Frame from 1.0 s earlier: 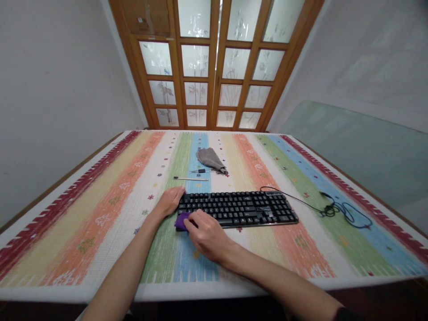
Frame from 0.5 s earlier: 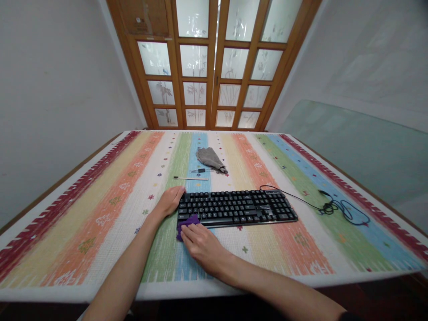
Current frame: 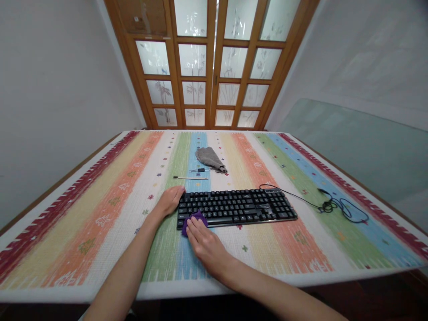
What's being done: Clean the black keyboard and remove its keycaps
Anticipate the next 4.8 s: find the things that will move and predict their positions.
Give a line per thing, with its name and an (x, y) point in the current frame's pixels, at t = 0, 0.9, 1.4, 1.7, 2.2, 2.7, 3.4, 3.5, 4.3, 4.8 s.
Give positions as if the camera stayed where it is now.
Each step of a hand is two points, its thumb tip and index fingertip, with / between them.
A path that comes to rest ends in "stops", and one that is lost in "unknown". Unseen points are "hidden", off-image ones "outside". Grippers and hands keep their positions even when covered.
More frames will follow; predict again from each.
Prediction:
purple cloth: (194, 222) (186, 220) (187, 223) (190, 225) (199, 228) (199, 223) (193, 222) (193, 221) (200, 227) (202, 218)
right hand: (190, 240)/(185, 229) (176, 241)/(171, 228) (184, 245)/(175, 234) (190, 246)/(179, 238) (209, 248)/(191, 237) (211, 239)/(191, 227) (192, 243)/(184, 231) (192, 243)/(185, 231) (203, 248)/(190, 233) (206, 234)/(194, 221)

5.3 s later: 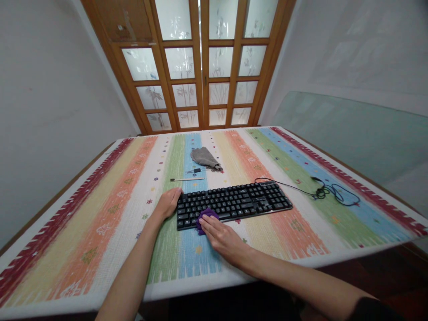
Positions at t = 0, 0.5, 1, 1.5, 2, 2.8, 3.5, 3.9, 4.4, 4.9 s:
purple cloth: (207, 217) (221, 215) (224, 214) (207, 216) (220, 214) (244, 212) (259, 210) (250, 210) (251, 209) (252, 215)
right hand: (210, 235)/(199, 225) (227, 232)/(214, 223) (231, 230)/(216, 222) (204, 236)/(196, 226) (229, 230)/(214, 223) (261, 224)/(241, 217) (278, 221)/(257, 214) (268, 230)/(246, 210) (264, 233)/(245, 211) (267, 237)/(247, 217)

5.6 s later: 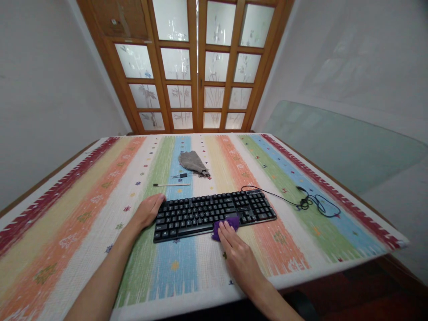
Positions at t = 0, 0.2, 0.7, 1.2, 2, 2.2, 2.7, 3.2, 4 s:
purple cloth: (226, 224) (226, 223) (215, 220) (220, 233) (244, 226) (253, 224) (268, 216) (222, 225) (272, 213)
right hand: (236, 250)/(216, 228) (239, 245)/(218, 226) (225, 243)/(206, 226) (230, 243)/(219, 239) (245, 224)/(241, 223) (254, 222)/(250, 220) (265, 214)/(260, 211) (223, 222)/(220, 223) (272, 210)/(267, 207)

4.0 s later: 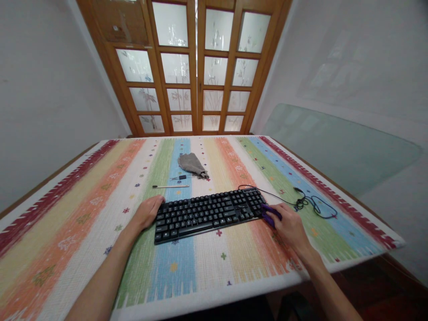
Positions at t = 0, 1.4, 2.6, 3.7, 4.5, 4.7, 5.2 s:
purple cloth: (270, 214) (274, 214) (161, 176) stops
thin white cleaning brush: (171, 186) (171, 186) (171, 186) (172, 188) (170, 199) (171, 204) (176, 202)
left hand: (163, 198)/(164, 207) (159, 197)/(163, 207) (156, 195)/(161, 206) (147, 193)/(148, 187) (146, 195)/(149, 190) (150, 196)/(152, 193) (155, 201)/(155, 199)
right hand: (269, 211)/(265, 208) (271, 212)/(272, 211) (173, 177)/(168, 175) (176, 187)/(176, 186) (176, 195)/(178, 199) (176, 200)/(178, 204) (182, 201)/(185, 204)

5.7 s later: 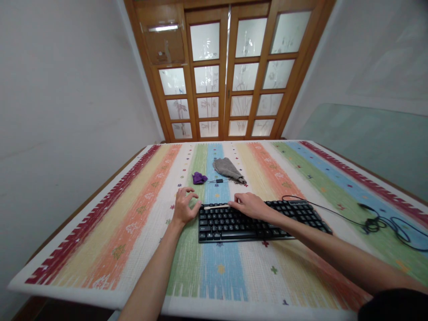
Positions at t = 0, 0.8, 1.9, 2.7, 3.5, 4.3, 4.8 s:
thin white cleaning brush: (219, 206) (233, 205) (254, 203) (274, 202) (235, 178) (219, 173) (219, 173)
right hand: (230, 202)/(236, 206) (244, 200)/(251, 205) (265, 198)/(273, 204) (281, 198)/(283, 204) (242, 180)/(241, 182) (222, 181)/(221, 180) (224, 182)/(221, 181)

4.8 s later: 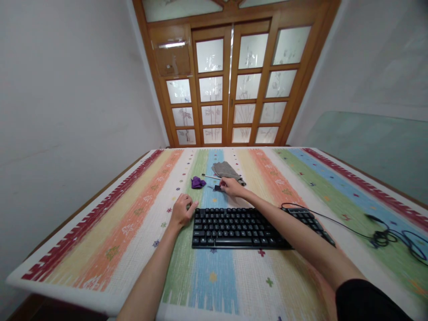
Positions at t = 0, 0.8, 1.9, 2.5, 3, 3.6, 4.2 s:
black wire keycap puller: (217, 188) (202, 195) (200, 201) (200, 204) (199, 205) (199, 205) hidden
left hand: (197, 201)/(193, 210) (197, 202)/(198, 202) (200, 204)/(199, 206) (201, 204)/(200, 207) (200, 203)/(201, 207) (199, 205)/(199, 205) (197, 199)/(197, 199)
right hand: (223, 188)/(219, 187) (201, 189)/(200, 186) (196, 200)/(198, 201) (200, 200)/(198, 202) (201, 200)/(199, 203) (193, 200)/(197, 202) (195, 194)/(196, 195)

